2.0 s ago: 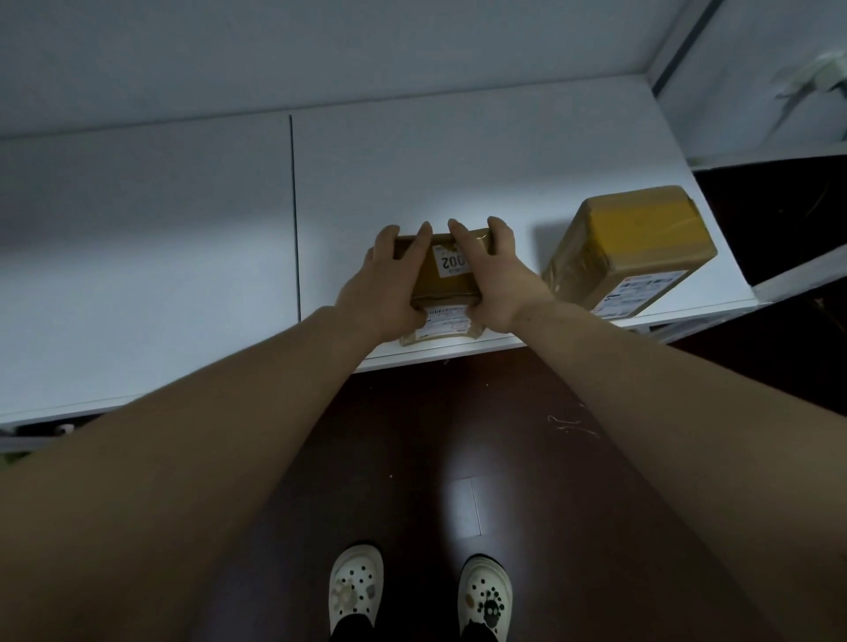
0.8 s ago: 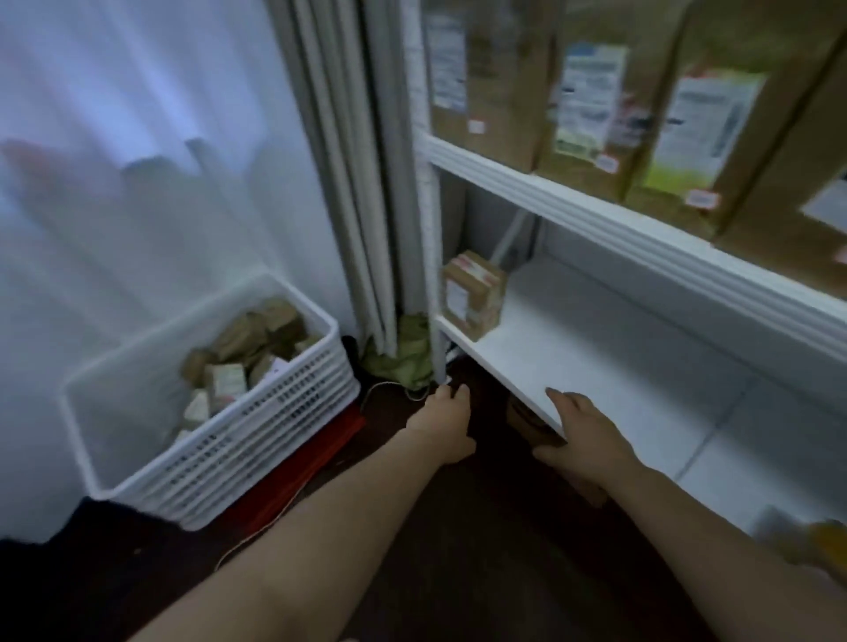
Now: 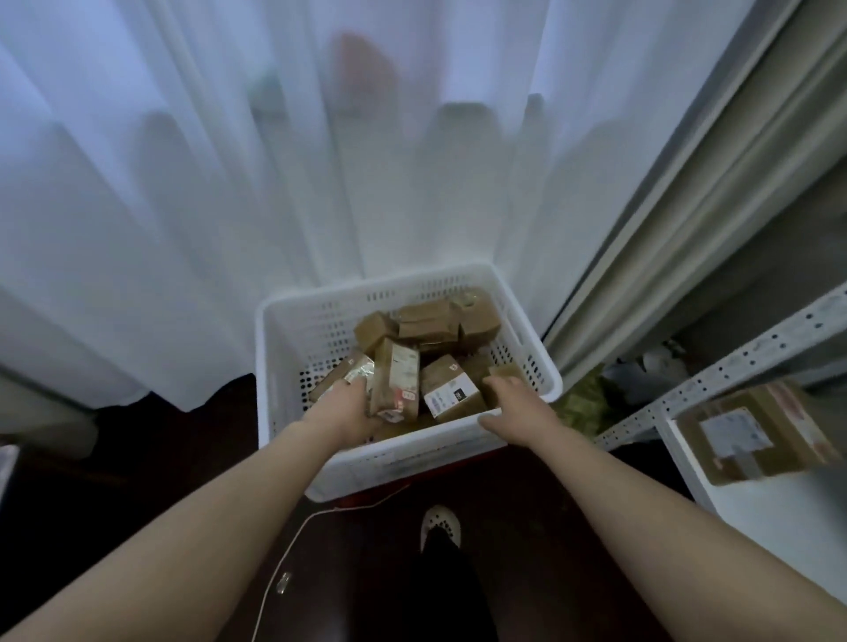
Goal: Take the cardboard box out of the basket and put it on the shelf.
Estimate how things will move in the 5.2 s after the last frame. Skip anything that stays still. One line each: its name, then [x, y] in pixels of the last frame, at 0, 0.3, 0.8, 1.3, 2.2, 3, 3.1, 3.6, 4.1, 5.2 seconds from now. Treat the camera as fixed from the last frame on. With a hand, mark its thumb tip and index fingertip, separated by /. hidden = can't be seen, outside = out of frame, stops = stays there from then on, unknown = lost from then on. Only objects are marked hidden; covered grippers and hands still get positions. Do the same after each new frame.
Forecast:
glossy cardboard box with red tape, tagged 3-1-4: [396, 381] [396, 381] [396, 375] [401, 376] [548, 404] outside outside outside outside hidden
left hand: [386, 422]/[374, 387] [374, 377]/[363, 361] [389, 385]/[379, 388] [389, 397]/[384, 395] [541, 382]/[552, 374] outside outside outside outside unknown
right hand: [478, 417]/[482, 378] [464, 364]/[465, 354] [456, 382]/[461, 372] [452, 375]/[452, 367] [561, 405]/[574, 400] outside outside outside outside unknown

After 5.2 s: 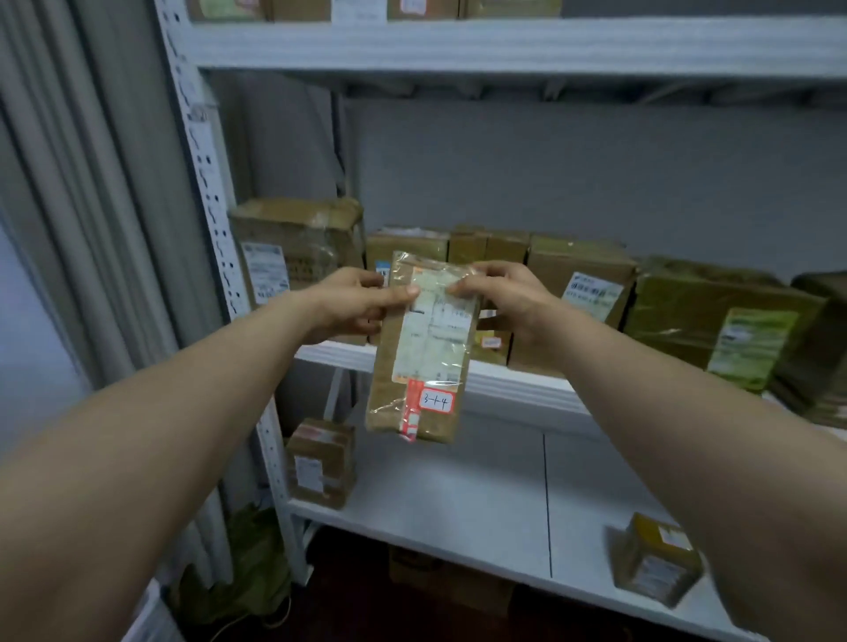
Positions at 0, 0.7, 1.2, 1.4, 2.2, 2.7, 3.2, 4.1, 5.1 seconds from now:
glossy cardboard box with red tape, tagged 3-1-4: [423, 347] [449, 217] [541, 55] outside outside outside outside outside hidden
left hand: [423, 300]/[412, 299] [433, 177]/[431, 172] [493, 112]/[483, 80] [559, 12]/outside outside outside outside outside/[586, 13] outside
right hand: [448, 292]/[459, 279] [458, 238]/[467, 203] [509, 126]/[526, 111] [591, 12]/outside outside outside outside outside/[646, 2] [32, 569]/[7, 545]

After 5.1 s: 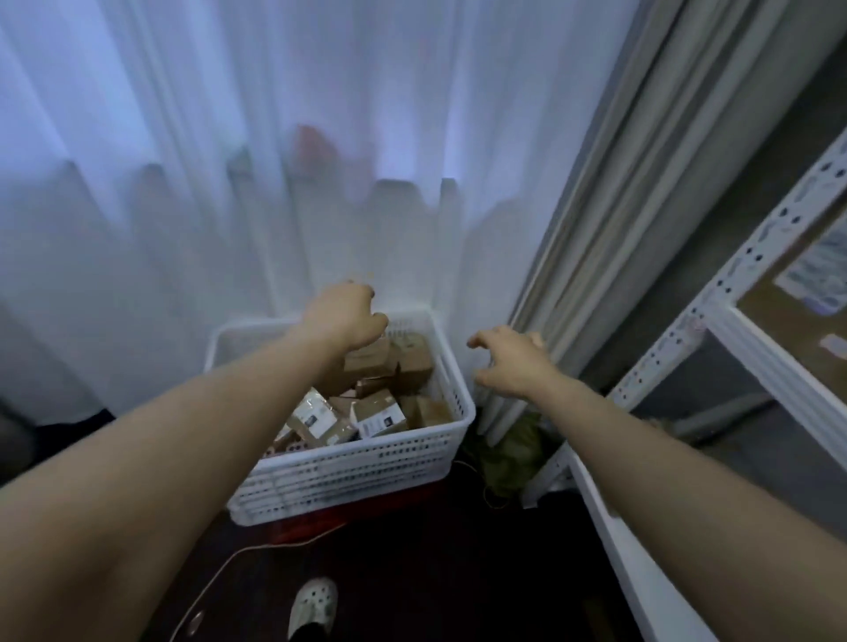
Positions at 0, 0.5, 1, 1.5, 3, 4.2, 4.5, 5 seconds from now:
flat cardboard box tagged 3-2-6: [319, 420] [319, 420] [313, 414] [314, 426] [566, 270] outside outside outside
left hand: [378, 313]/[366, 295] [298, 357]/[289, 366] [296, 406]/[295, 405] [278, 409]/[275, 414] [474, 280]/[480, 288] outside outside unknown
right hand: [469, 369]/[466, 338] [372, 384]/[376, 375] [338, 404]/[336, 399] [310, 414]/[315, 396] [554, 305]/[582, 293] outside outside unknown

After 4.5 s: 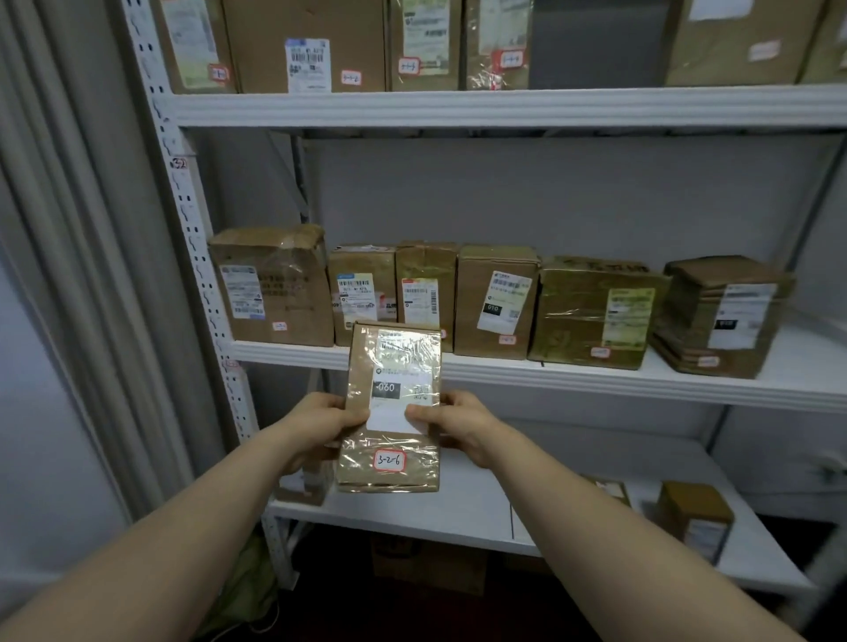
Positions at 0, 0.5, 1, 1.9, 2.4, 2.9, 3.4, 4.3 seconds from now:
flat cardboard box tagged 3-2-6: [392, 408] [495, 410] [605, 412] [743, 333] [766, 315] [763, 300] [742, 309] [721, 315]
creased brown box with 010 label, tagged 3-2-8: [721, 316] [721, 316] [721, 316] [746, 308] [759, 312] [801, 309] stops
left hand: [366, 416]/[366, 417] [482, 381]/[459, 367] [597, 367]/[592, 325] [727, 310]/[712, 291] [739, 292]/[729, 276] [741, 277]/[728, 256] [712, 288]/[689, 229] [710, 294]/[703, 262]
right hand: [406, 414]/[415, 405] [513, 417]/[520, 405] [626, 434]/[632, 409] [763, 300]/[756, 266] [773, 287]/[754, 269] [785, 258]/[768, 226] [732, 286]/[713, 267] [712, 289]/[698, 267]

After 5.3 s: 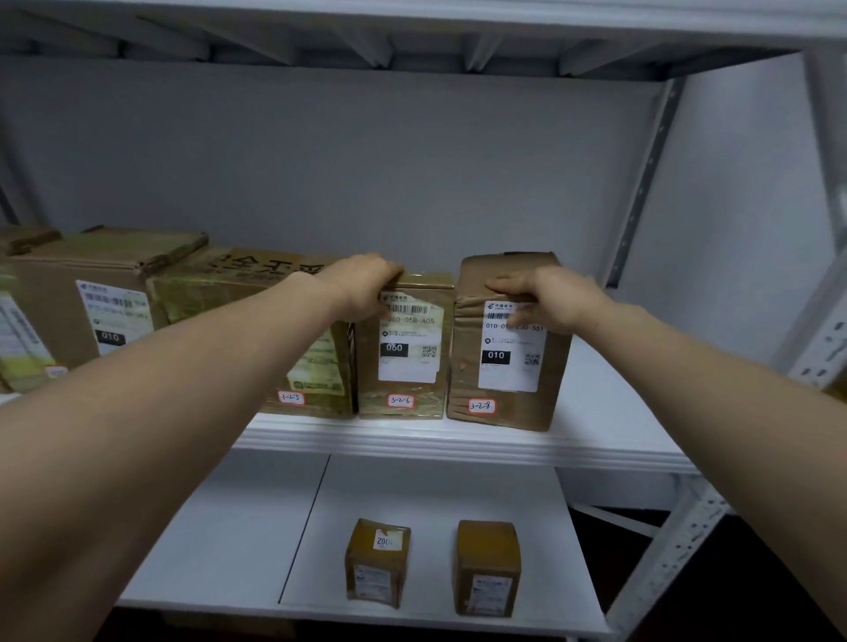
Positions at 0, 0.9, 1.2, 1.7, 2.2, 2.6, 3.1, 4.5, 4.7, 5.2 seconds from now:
creased brown box with 010 label, tagged 3-2-8: [510, 343] [510, 344] [540, 344] [580, 348] [589, 329] stops
left hand: [390, 309]/[397, 283] [398, 322]/[408, 271] [434, 315]/[439, 261] [497, 329]/[499, 276] [362, 405]/[361, 354] outside unknown
right hand: [508, 317]/[484, 277] [518, 317]/[493, 277] [557, 315]/[526, 282] [612, 320]/[580, 289] [406, 391]/[367, 329] outside outside outside outside outside

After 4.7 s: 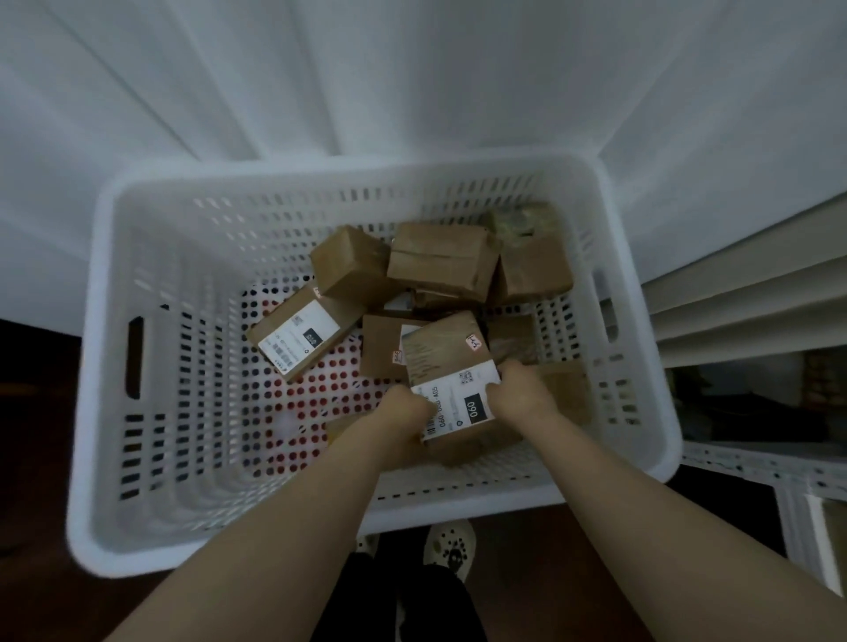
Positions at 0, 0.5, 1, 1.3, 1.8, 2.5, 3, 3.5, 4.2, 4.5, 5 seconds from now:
left hand: [432, 407]/[431, 403] [578, 341]/[494, 226] unknown
right hand: [493, 383]/[495, 378] [693, 441]/[748, 362] unknown

